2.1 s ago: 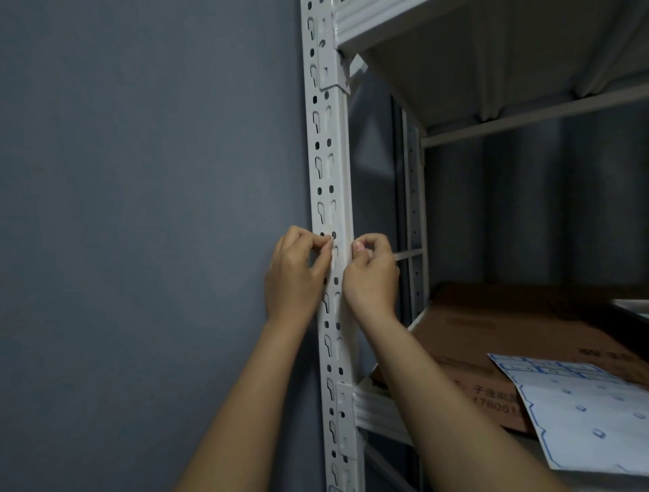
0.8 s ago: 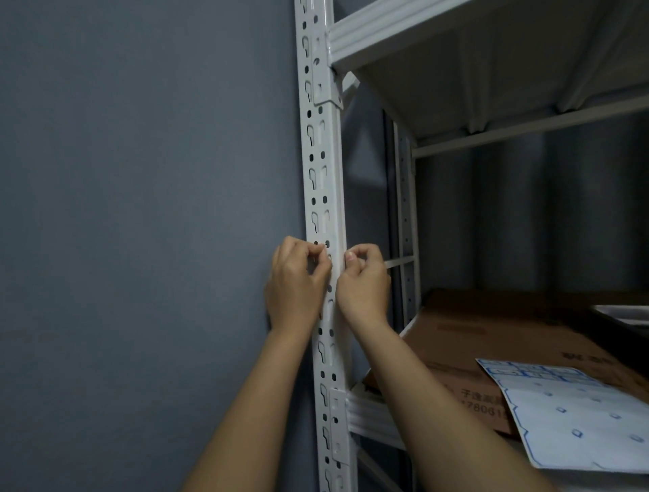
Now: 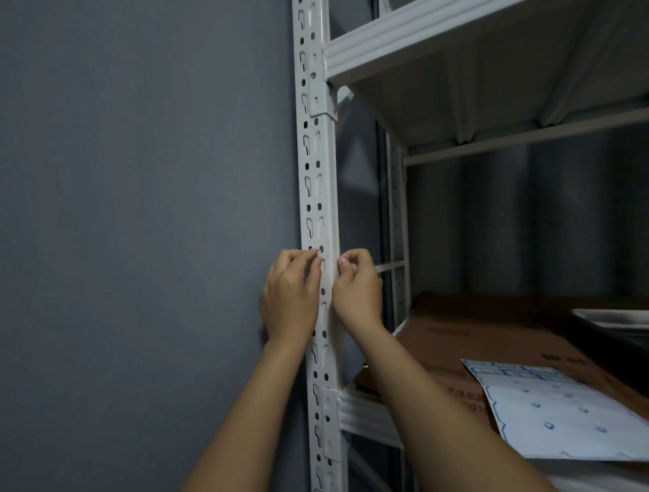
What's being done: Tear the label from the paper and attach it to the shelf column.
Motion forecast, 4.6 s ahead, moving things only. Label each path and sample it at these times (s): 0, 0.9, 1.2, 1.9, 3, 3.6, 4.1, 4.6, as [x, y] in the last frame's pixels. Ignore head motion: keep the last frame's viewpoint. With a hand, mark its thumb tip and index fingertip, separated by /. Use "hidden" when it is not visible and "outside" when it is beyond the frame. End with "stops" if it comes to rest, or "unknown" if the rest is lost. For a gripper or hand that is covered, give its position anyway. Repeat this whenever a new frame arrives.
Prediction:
left hand: [317, 257]/[314, 250] [313, 252]/[310, 260] [310, 254]/[309, 257] [304, 253]/[309, 255] [307, 269]/[313, 268] [321, 272]/[330, 274] [306, 254]/[316, 239] [309, 284]/[315, 234]
right hand: [344, 259]/[338, 262] [345, 260]/[338, 263] [345, 261]/[338, 264] [346, 261]/[339, 264] [317, 272]/[317, 259] [342, 277]/[328, 270] [340, 276]/[330, 271] [343, 289]/[335, 283]

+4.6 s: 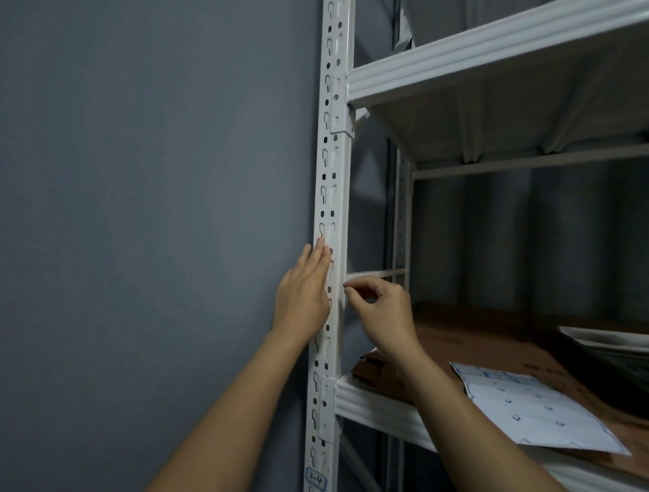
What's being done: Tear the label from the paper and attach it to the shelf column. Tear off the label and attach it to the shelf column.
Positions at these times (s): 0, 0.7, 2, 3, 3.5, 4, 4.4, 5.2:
white sheet of blue-bordered labels: [532, 408] [532, 408] [532, 408] [532, 408] [532, 408] [480, 420] outside outside
blue-bordered label marked 2-3: hidden hidden hidden hidden hidden hidden [335, 473] outside
left hand: [317, 281]/[326, 238] [320, 253]/[314, 250] [358, 324]/[369, 322] [610, 344]/[616, 353] [536, 334]/[539, 325] [448, 378]/[438, 448] outside outside
right hand: [348, 288]/[341, 282] [342, 293]/[339, 288] [367, 325]/[356, 314] outside [593, 339]/[589, 333] [505, 445]/[489, 415] outside outside

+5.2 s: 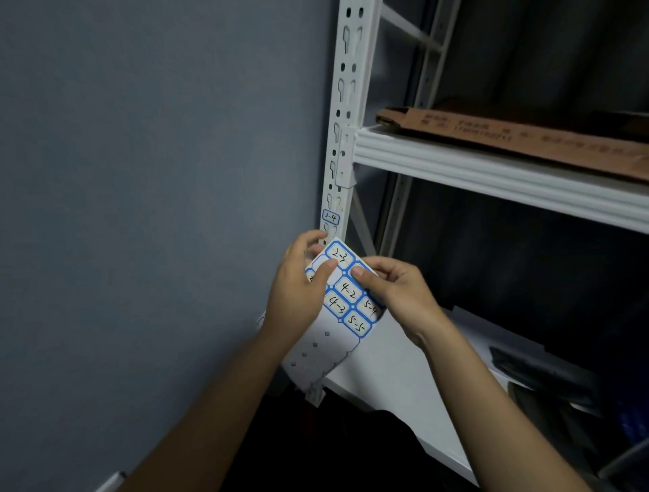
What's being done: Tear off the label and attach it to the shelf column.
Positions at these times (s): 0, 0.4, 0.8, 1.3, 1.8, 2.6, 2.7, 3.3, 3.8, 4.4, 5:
white sheet of blue-bordered labels: [322, 312] [329, 311] [343, 309] [384, 229] [504, 92] [531, 34] stops
blue-bordered label marked 2-3: [340, 256] [347, 251] [349, 247] [354, 170] [508, 6] outside outside outside outside stops
left hand: [332, 255]/[327, 236] [347, 265]/[342, 253] [346, 255]/[350, 249] [347, 156]/[351, 162] outside/[496, 7] outside outside outside outside outside outside
right hand: [353, 267]/[347, 267] [357, 261]/[351, 262] [357, 253]/[351, 254] [406, 163]/[400, 154] [547, 5]/[539, 9] outside outside outside outside outside outside

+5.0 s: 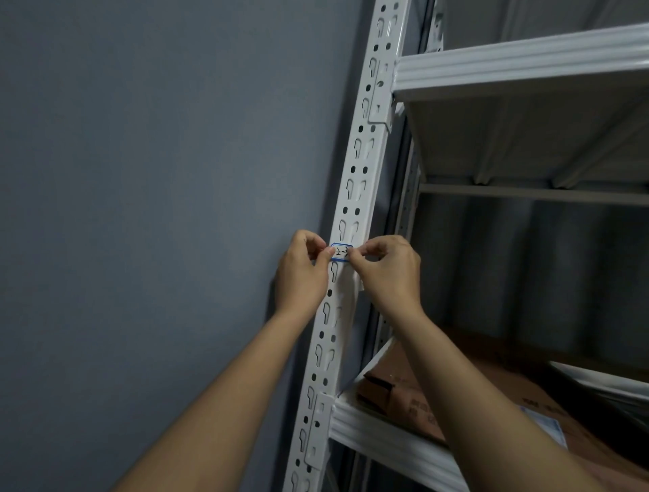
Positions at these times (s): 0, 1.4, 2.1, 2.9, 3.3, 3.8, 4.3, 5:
left hand: [331, 244]/[324, 248] [331, 242]/[325, 246] [331, 242]/[326, 246] [324, 264]/[339, 249] stops
right hand: [349, 245]/[353, 252] [350, 246]/[350, 256] [351, 248]/[353, 257] [328, 239]/[357, 238] [332, 256]/[351, 237] [349, 258]/[345, 240] [336, 252]/[349, 242] [343, 238]/[347, 245]

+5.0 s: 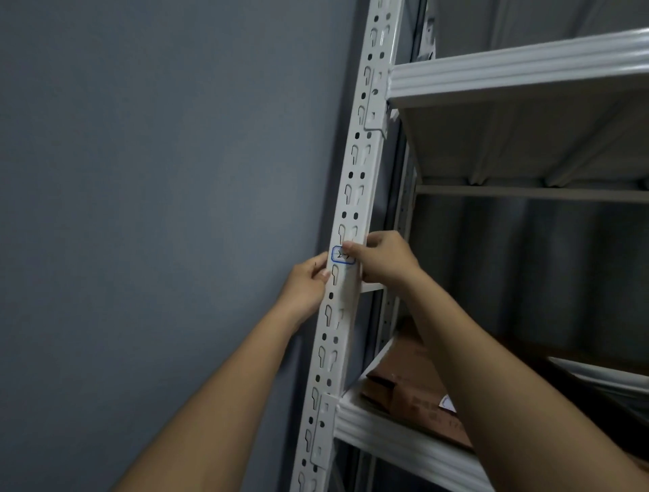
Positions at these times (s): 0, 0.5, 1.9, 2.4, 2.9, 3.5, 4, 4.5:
left hand: [326, 268]/[341, 250] [326, 268]/[338, 253] [336, 253]/[346, 251] [317, 283]/[350, 263] [344, 242]/[343, 261] [332, 252]/[345, 261] [339, 240]/[338, 253] [331, 279]/[345, 265]
right hand: [342, 242]/[347, 249] [327, 248]/[355, 249] [344, 245]/[351, 241] [325, 254]/[357, 249] [344, 242]/[346, 247] [334, 246]/[354, 245] [346, 237]/[353, 244] [352, 275]/[350, 254]

